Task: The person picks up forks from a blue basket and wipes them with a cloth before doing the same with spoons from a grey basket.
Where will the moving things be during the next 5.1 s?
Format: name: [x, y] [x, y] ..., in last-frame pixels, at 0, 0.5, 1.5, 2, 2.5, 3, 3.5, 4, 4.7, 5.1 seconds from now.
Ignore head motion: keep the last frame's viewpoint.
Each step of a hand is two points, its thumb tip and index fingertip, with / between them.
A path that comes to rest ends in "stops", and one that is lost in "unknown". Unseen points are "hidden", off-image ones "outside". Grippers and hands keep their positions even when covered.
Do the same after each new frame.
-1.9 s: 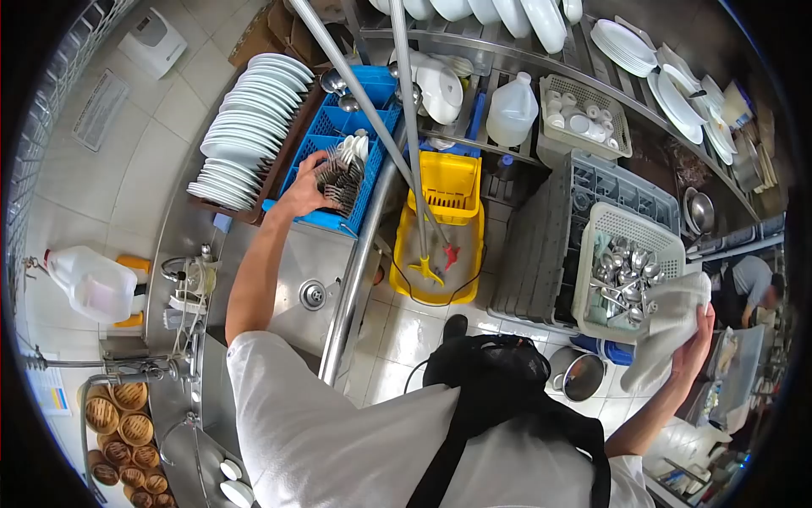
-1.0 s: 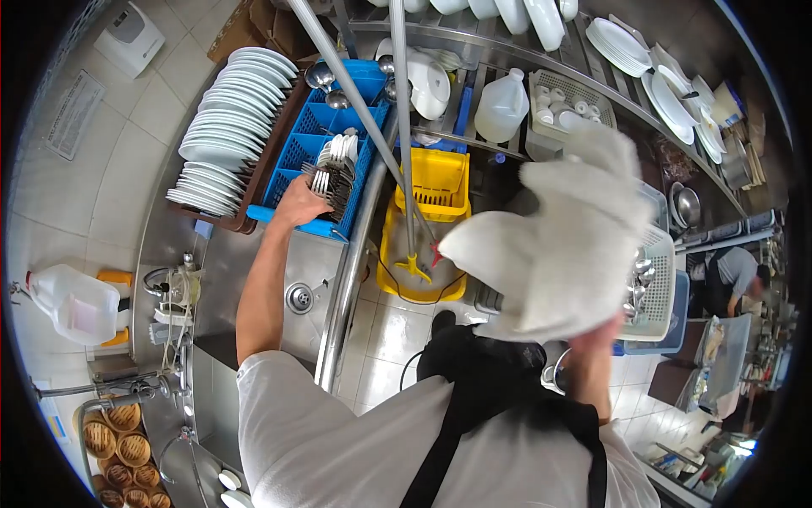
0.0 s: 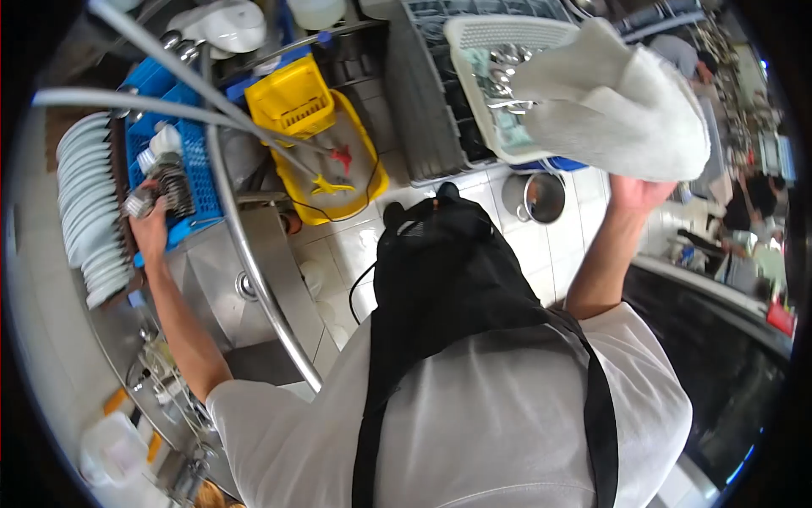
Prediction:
white cloth: [615, 108] [649, 158] [417, 277] [595, 284] [658, 257] [636, 262] [619, 269] [644, 225] [571, 217] [568, 239]
bunch of metal forks: [142, 201] [146, 224] [395, 327] [556, 250] [537, 235] [567, 245] [581, 255] [557, 238] [551, 247] [541, 248]
left hand: [160, 199]/[155, 183] [121, 218]/[124, 219] [369, 291]/[373, 303] [556, 281]/[563, 255] [540, 221]/[534, 255] [569, 291]/[568, 267] [586, 277]/[573, 282] [568, 249]/[556, 259] [561, 248]/[556, 240] [558, 243]/[556, 244]
right hand: [688, 143]/[669, 97] [696, 181]/[686, 151] [416, 335]/[401, 297] [613, 308]/[570, 296] [659, 275]/[653, 243] [637, 264]/[643, 244] [627, 261]/[633, 224] [653, 239]/[644, 216] [589, 175]/[568, 172] [576, 224]/[567, 198]

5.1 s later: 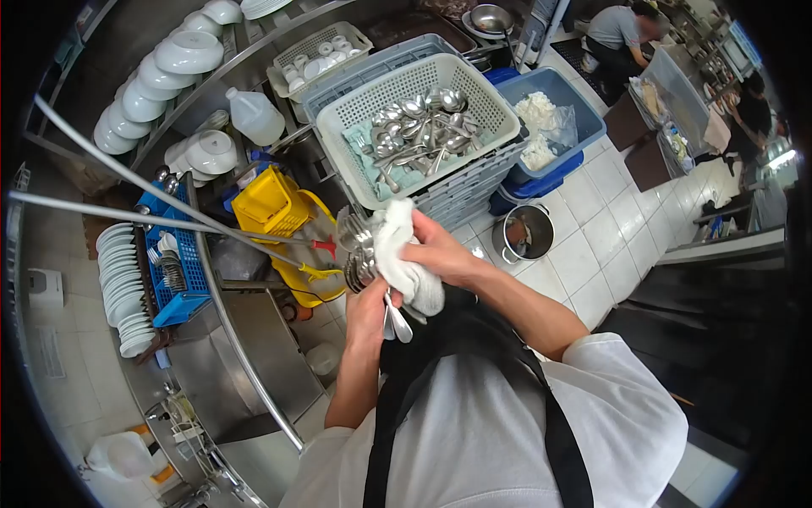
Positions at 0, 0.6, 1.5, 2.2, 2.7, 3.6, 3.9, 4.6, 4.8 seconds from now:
white cloth: [403, 258] [402, 254] [394, 251] [431, 255] [443, 243] [475, 200] [442, 245] [464, 187] [467, 235]
bunch of metal forks: [368, 273] [372, 286] [378, 288] [378, 261] [386, 258] [387, 250] [383, 257] [387, 271] [385, 256]
left hand: [388, 265]/[393, 267] [388, 279]/[393, 285] [398, 274]/[403, 283] [400, 254]/[397, 261] [389, 246]/[398, 259] [414, 249]/[425, 258] [409, 263]/[416, 274] [388, 270]/[397, 273] [395, 255]/[404, 254]
right hand: [399, 241]/[390, 221] [394, 252]/[384, 250] [400, 241]/[387, 246] [418, 217]/[402, 210] [426, 191]/[421, 200] [496, 192]/[481, 177] [458, 199]/[443, 194] [462, 173]/[458, 174] [477, 215]/[455, 202]

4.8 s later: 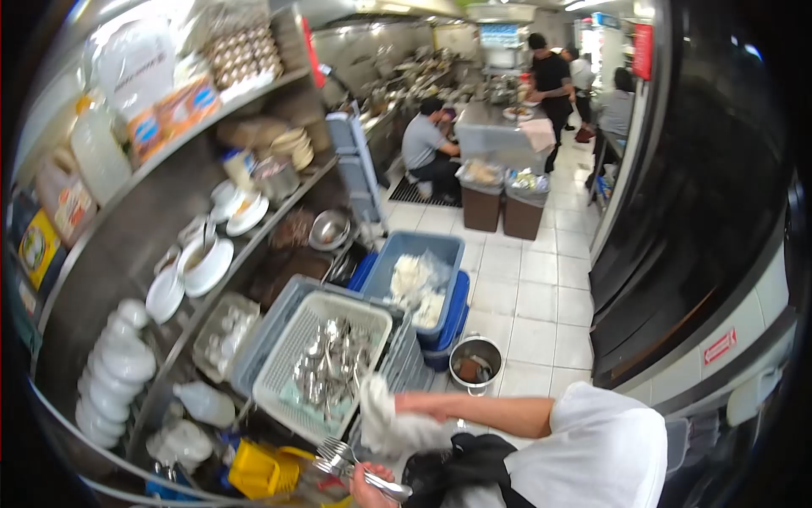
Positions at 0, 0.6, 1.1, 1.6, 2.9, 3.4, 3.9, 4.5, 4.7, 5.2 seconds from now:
white cloth: [393, 425] [399, 433] [396, 441] [406, 452] [374, 424] [389, 422] [387, 409] [390, 443] [376, 417] [386, 415]
bunch of metal forks: [355, 469] [372, 446] [367, 451] [363, 457] [349, 468] [354, 463] [349, 467] [358, 461] [368, 453] [354, 456]
left hand: [361, 465]/[367, 461] [390, 451]/[394, 453] [379, 453]/[382, 455] [378, 460]/[381, 456] [348, 462]/[357, 456] [365, 461]/[374, 462] [353, 463]/[358, 457] [368, 460]/[376, 459] [373, 467]/[377, 467] [358, 461]/[372, 460]
right hand: [387, 411]/[372, 411] [384, 423]/[375, 414] [384, 442]/[377, 441] [377, 444]/[377, 445] [353, 403]/[355, 400] [371, 400]/[365, 400] [358, 400]/[361, 396] [361, 432]/[359, 432] [363, 412]/[361, 416] [367, 430]/[363, 430]

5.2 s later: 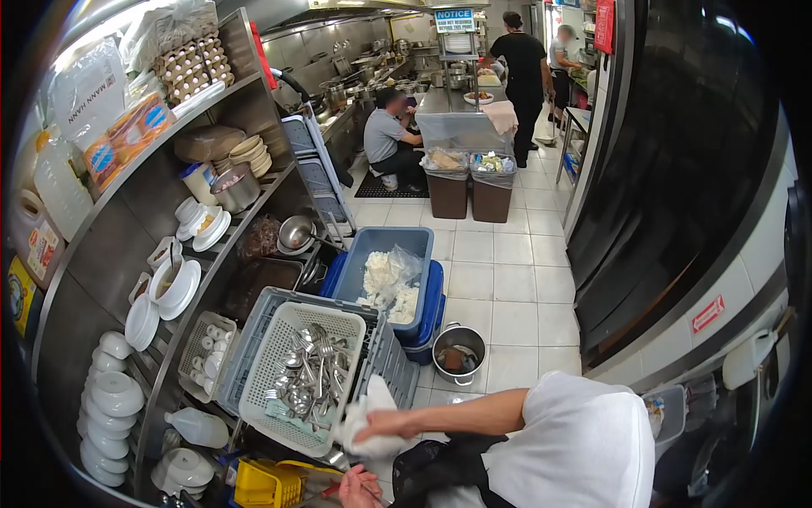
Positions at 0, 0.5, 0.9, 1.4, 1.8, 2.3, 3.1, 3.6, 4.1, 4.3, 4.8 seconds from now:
white cloth: [370, 422] [385, 458] [387, 395] [337, 390] [295, 477] [299, 506] [319, 494] [383, 459] [444, 414] [434, 427] [369, 428]
bunch of metal forks: outside outside outside outside outside outside outside outside outside hidden [265, 487]
left hand: [350, 471]/[364, 467] [376, 470]/[393, 472] [358, 501]/[366, 496] outside outside outside outside unknown
right hand: [353, 439]/[350, 439] [365, 457]/[365, 459] [376, 397]/[373, 395] [337, 377]/[322, 371] [284, 454]/[274, 443] [287, 479]/[274, 485] [315, 470]/[295, 471] unknown

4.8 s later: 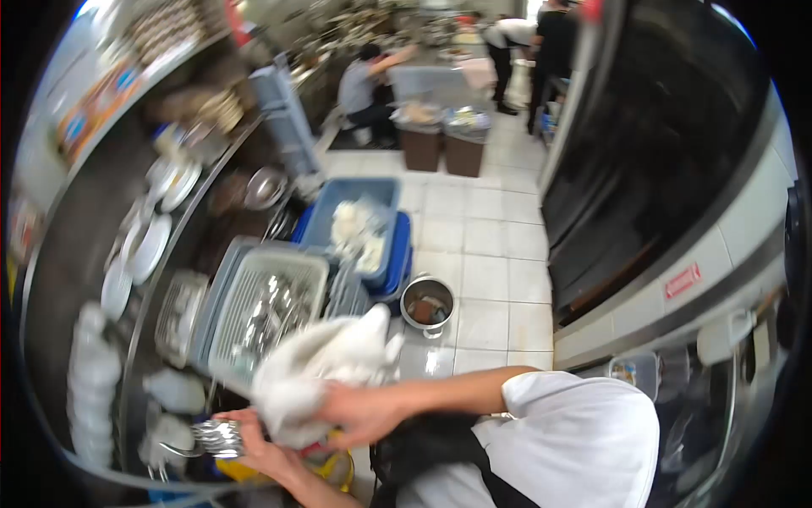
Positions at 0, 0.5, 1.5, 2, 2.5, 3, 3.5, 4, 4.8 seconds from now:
white cloth: [317, 368] [449, 328] [528, 218] [451, 227] [478, 210] [482, 236] [461, 233] [365, 315] [302, 353]
bunch of metal forks: [222, 438] [403, 261] [411, 243] [415, 226] [416, 226] [432, 236] [429, 272] [339, 361] [299, 393]
left hand: [243, 421]/[221, 413] [431, 269]/[409, 244] [437, 262]/[443, 276] [440, 234]/[442, 234] [432, 232]/[438, 242] [452, 242]/[451, 242] [441, 271]/[445, 274] [350, 351]/[356, 351] [304, 380]/[319, 376]
right hand: [343, 417]/[310, 397] [420, 327]/[408, 315] [556, 195]/[532, 193] [440, 230]/[433, 222] [495, 206]/[472, 202] [467, 235]/[458, 232] [461, 214]/[448, 215] [358, 318]/[357, 326] [296, 347]/[287, 345]

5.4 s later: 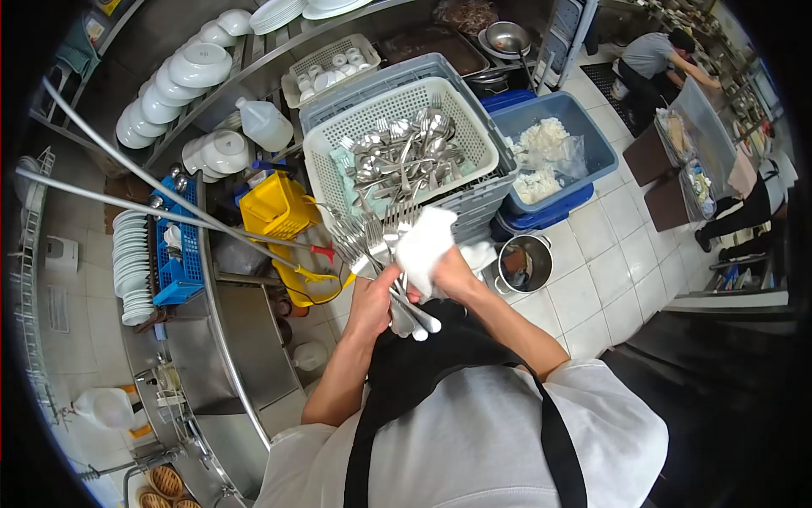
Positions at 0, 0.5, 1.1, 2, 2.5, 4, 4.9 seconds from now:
white cloth: [425, 248] [406, 257] [369, 267] [429, 194] [426, 278] [382, 279] [366, 298]
bunch of metal forks: [381, 258] [354, 268] [322, 278] [296, 276] [316, 271] [292, 294] [306, 294]
left hand: [399, 260]/[408, 263] [383, 275]/[385, 267] [343, 286]/[348, 279] [305, 275]/[320, 274] [331, 271]/[339, 269] [301, 285]/[312, 284] [320, 291]/[326, 294]
right hand: [417, 250]/[406, 247] [399, 253]/[391, 248] [362, 255]/[360, 252] [487, 175]/[462, 143] [435, 268]/[413, 254] [379, 261]/[371, 259] [356, 269]/[350, 267]

